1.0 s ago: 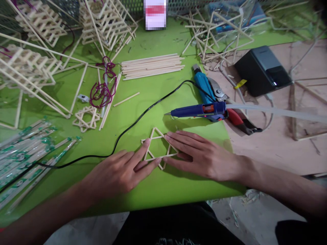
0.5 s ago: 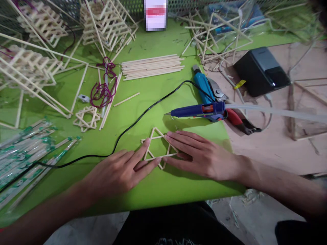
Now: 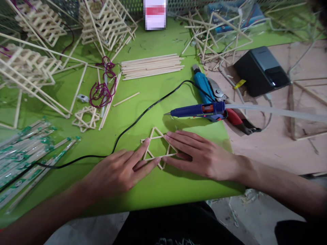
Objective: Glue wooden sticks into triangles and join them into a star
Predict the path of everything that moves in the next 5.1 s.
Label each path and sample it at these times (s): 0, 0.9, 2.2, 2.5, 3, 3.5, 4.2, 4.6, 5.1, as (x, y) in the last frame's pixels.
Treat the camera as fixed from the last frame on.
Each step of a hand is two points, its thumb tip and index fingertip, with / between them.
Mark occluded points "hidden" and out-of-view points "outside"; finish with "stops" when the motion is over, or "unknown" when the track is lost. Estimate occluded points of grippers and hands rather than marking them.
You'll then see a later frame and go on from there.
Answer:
left hand: (141, 163)/(160, 158) (141, 162)/(160, 156) (138, 159)/(159, 154) (138, 159)/(159, 154) (137, 158)/(159, 154) (137, 159)/(158, 155) (134, 161)/(159, 156) (139, 162)/(160, 156) (140, 163)/(160, 157)

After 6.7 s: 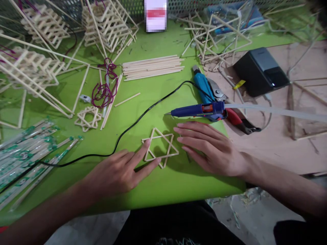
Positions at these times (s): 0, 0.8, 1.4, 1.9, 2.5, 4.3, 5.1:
blue hot glue gun: (199, 110) (199, 110) (199, 110) (199, 110) (199, 110) hidden (202, 119)
left hand: (136, 162)/(159, 159) (137, 164)/(160, 159) (140, 163)/(160, 158) (142, 163)/(160, 157) (143, 162)/(167, 157) (139, 161)/(165, 158) (138, 160)/(165, 157)
right hand: (187, 148)/(178, 140) (183, 159)/(169, 156) stops

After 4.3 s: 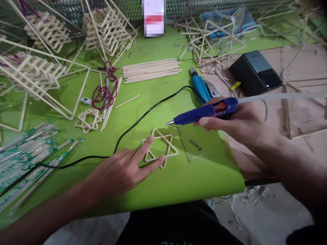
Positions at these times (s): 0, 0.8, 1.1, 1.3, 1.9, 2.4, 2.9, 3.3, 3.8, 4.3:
blue hot glue gun: hidden (200, 120) (199, 122) (198, 123) (198, 134) (200, 141) (198, 151) (198, 154) (204, 143) (208, 126)

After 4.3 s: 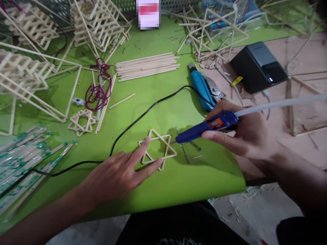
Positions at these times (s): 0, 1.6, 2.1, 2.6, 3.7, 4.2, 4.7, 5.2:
blue hot glue gun: (207, 127) hidden (208, 154) (213, 157) (191, 117) stops

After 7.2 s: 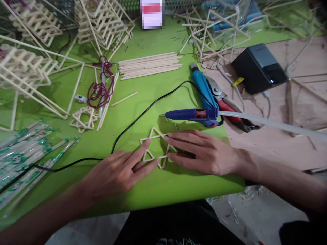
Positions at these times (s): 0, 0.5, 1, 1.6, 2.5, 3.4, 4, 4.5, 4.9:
left hand: (141, 164)/(159, 159) (140, 163)/(159, 159) (141, 163)/(159, 159) (140, 164)/(159, 159) (140, 164)/(160, 159) (138, 161)/(164, 158) (131, 161)/(163, 158) stops
right hand: (184, 160)/(171, 156) (183, 159)/(171, 155) (183, 159)/(171, 156) (183, 159)/(171, 156) (182, 160)/(170, 156) (181, 160)/(171, 156) (197, 159)/(200, 158) (194, 131)/(198, 104) (193, 126)/(190, 113)

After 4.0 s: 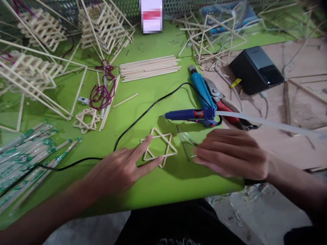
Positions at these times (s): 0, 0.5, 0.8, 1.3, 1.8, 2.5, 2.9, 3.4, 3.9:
blue hot glue gun: (192, 115) (192, 115) (195, 117) (211, 151) (209, 166) (207, 184) (204, 182) stops
right hand: (196, 157)/(198, 157) (193, 131)/(196, 104) (191, 126)/(189, 113) (204, 153)/(198, 139) unknown

